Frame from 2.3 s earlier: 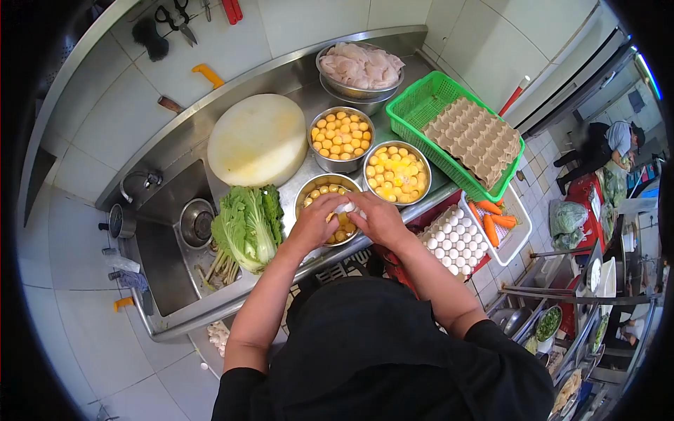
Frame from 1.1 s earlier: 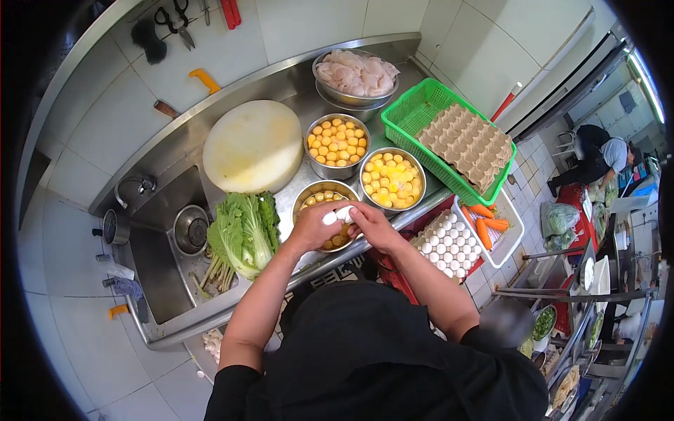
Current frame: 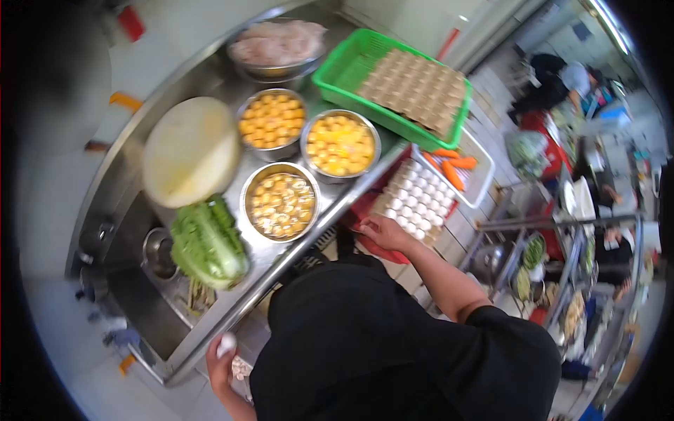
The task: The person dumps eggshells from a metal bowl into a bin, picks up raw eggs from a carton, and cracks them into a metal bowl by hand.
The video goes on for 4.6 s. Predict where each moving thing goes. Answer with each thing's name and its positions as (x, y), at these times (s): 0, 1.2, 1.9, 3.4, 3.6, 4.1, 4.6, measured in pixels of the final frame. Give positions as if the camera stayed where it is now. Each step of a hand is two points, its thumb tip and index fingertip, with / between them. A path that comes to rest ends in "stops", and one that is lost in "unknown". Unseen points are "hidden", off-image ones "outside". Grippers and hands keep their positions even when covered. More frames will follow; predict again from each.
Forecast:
white egg: (419, 235) (426, 227) (417, 234) (288, 204) (291, 200) (247, 201) (285, 209)
white egg: hidden (439, 213) (439, 213) hidden hidden (332, 204) (320, 202)
left hand: (232, 352)/(223, 336) (235, 358)/(217, 354) (240, 349)/(232, 345) (284, 213)/(289, 192) (288, 213)/(287, 191) (246, 204)/(250, 191) (303, 208)/(296, 195)
right hand: (361, 230)/(363, 227) (422, 226)/(433, 221) (415, 239)/(424, 229) (294, 205)/(283, 193) (294, 204)/(285, 183) (334, 206)/(330, 193) (328, 196)/(321, 189)

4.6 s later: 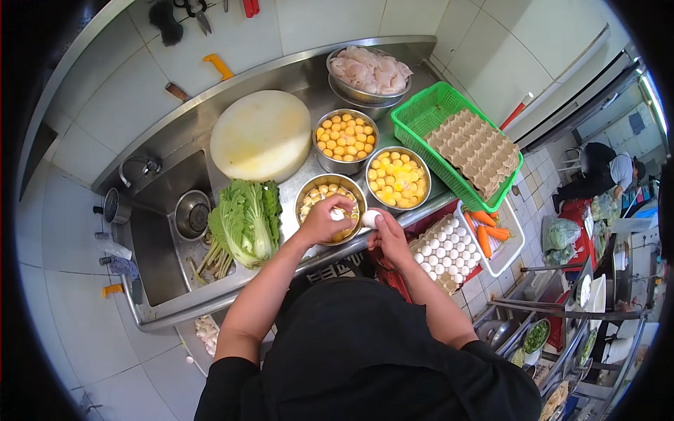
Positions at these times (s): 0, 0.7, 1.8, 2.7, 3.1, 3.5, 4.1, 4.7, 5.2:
white egg: (371, 218) (333, 207) hidden hidden hidden hidden hidden hidden hidden
white egg: hidden hidden (431, 276) (432, 276) (438, 274) (443, 271) (382, 227) (346, 203) (347, 192)
white egg: hidden hidden (459, 277) (459, 277) (459, 277) (453, 270) (422, 253) (362, 219) hidden
left hand: (351, 220)/(349, 207) (339, 217)/(336, 194) (211, 348)/(202, 340) (217, 340)/(209, 334) (222, 338)/(213, 333) (224, 338)/(216, 334) (217, 236)/(202, 221) (340, 212)/(349, 194) (340, 205)/(346, 182)
right hand: (376, 218)/(371, 211) (340, 209)/(342, 190) (429, 272)/(439, 276) (432, 272)/(436, 277) (450, 269)/(444, 274) (441, 268)/(445, 275) (381, 234)/(385, 218) (350, 205)/(343, 195) (346, 196)/(344, 176)

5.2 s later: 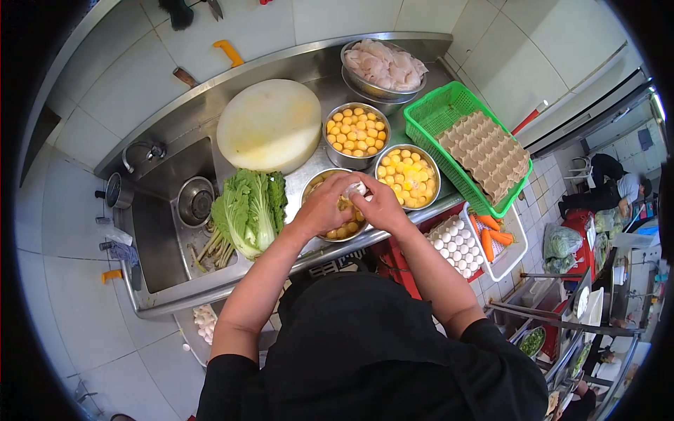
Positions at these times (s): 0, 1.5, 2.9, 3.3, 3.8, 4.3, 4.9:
white egg: (357, 189) (333, 201) (281, 211) (193, 329) hidden hidden hidden
white egg: hidden (348, 200) (294, 205) (198, 324) hidden hidden hidden
left hand: (349, 202)/(356, 179) (343, 207)/(351, 189) (299, 220)/(294, 198) (197, 331)/(189, 318) (202, 327)/(186, 320) (207, 332)/(192, 325) (186, 319)/(176, 320)
right hand: (355, 193)/(354, 173) (357, 192)/(345, 194) (335, 199)/(331, 186) (418, 256)/(419, 258) (429, 263)/(443, 263) (445, 267)/(442, 269) (436, 260)/(435, 268)

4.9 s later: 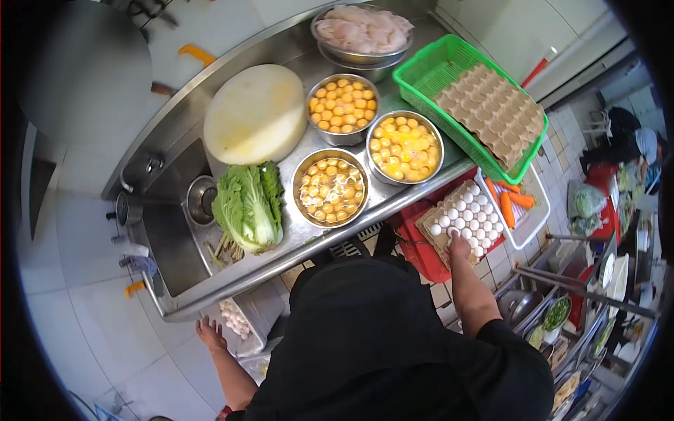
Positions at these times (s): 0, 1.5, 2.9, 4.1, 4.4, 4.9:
white egg: (453, 233) (348, 188) (317, 186) (272, 202) (214, 302) hidden
white egg: (465, 234) (341, 226) (367, 208) (302, 194) (228, 297) hidden
left hand: (206, 317)/(198, 319) (340, 202)/(349, 181) (336, 188)/(332, 181) (290, 203)/(284, 182) (219, 302)/(218, 288) (217, 333)/(210, 340)
right hand: (451, 230)/(452, 239) (354, 189)/(349, 177) (383, 201)/(386, 187) (364, 205)/(365, 193) (438, 224)/(446, 225) (439, 229)/(451, 231)

